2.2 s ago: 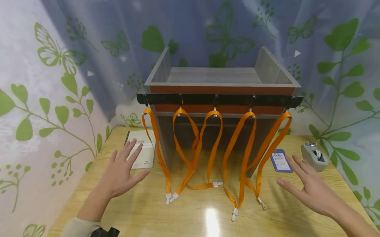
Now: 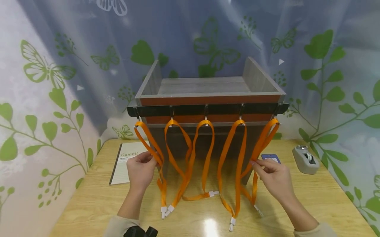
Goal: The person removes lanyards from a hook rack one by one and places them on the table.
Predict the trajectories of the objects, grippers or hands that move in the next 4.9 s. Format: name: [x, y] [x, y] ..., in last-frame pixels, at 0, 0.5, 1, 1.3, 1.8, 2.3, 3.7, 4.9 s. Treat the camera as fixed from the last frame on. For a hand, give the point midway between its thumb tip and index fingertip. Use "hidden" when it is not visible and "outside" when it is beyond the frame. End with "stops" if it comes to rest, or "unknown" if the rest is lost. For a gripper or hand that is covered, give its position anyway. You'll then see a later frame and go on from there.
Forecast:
orange lanyard with white clip: [255, 160] [260, 155] [281, 139] [280, 156] [291, 163] [303, 178] [295, 194] [299, 207]
right hand: [248, 161] [256, 156] [275, 145] [286, 140] [301, 145] [313, 160] [299, 186] [294, 195]

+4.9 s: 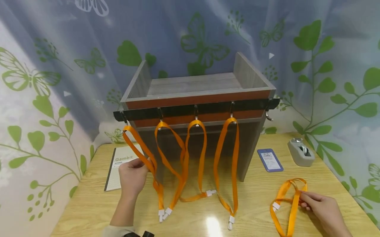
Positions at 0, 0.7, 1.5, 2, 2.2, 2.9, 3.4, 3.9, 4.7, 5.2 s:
orange lanyard with white clip: [294, 204] [295, 204] [292, 207] [283, 208] stops
orange lanyard with white clip: [234, 168] [234, 168] [234, 168] [234, 168] [234, 168] [234, 168] [234, 168] [230, 163] [218, 160] [215, 159]
right hand: [291, 189] [298, 183] [297, 179] [292, 172] [288, 169] [262, 161] [239, 160] [227, 161] [217, 163] [215, 160]

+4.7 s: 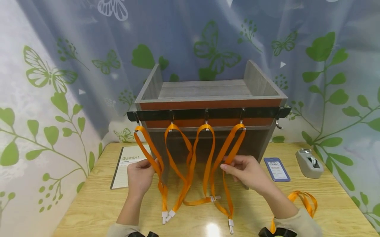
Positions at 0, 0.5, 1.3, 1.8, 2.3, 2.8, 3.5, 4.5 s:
orange lanyard with white clip: [224, 165] [222, 163] [240, 152] [259, 147] [273, 153] [283, 161] [270, 176] [262, 199]
right hand: [223, 167] [221, 165] [237, 160] [256, 155] [268, 162] [277, 172] [271, 174] [259, 190]

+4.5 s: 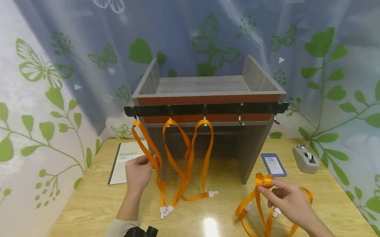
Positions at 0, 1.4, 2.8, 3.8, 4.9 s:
orange lanyard with white clip: [259, 194] [249, 211] [242, 213] stops
orange lanyard with white clip: [206, 162] [206, 162] [206, 162] [200, 161] [194, 157]
right hand: [256, 185] [247, 210] [224, 180] [197, 161] [192, 159]

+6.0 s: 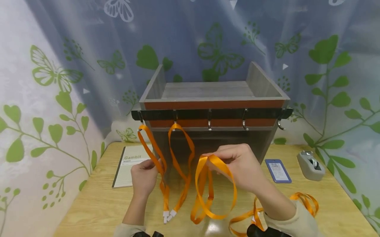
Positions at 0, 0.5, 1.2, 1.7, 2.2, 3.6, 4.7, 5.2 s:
orange lanyard with white clip: [207, 181] [211, 190] [211, 204] [213, 207] [215, 212] [218, 217] [210, 227] [210, 227]
right hand: [204, 161] [210, 170] [207, 190] [209, 191] [208, 192] [218, 202] [222, 176] [236, 167]

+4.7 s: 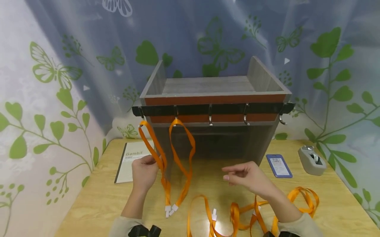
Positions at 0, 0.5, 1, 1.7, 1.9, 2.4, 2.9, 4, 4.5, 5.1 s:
orange lanyard with white clip: [182, 169] [182, 169] [182, 169] [182, 169] [182, 169] [189, 161] [193, 164] [177, 173] [164, 183] [165, 198]
left hand: [164, 156] [164, 156] [156, 155] [176, 151] [181, 153] [192, 159] [200, 164] [188, 163] [181, 174] [181, 191]
right hand: [223, 172] [237, 163] [254, 158] [255, 149] stops

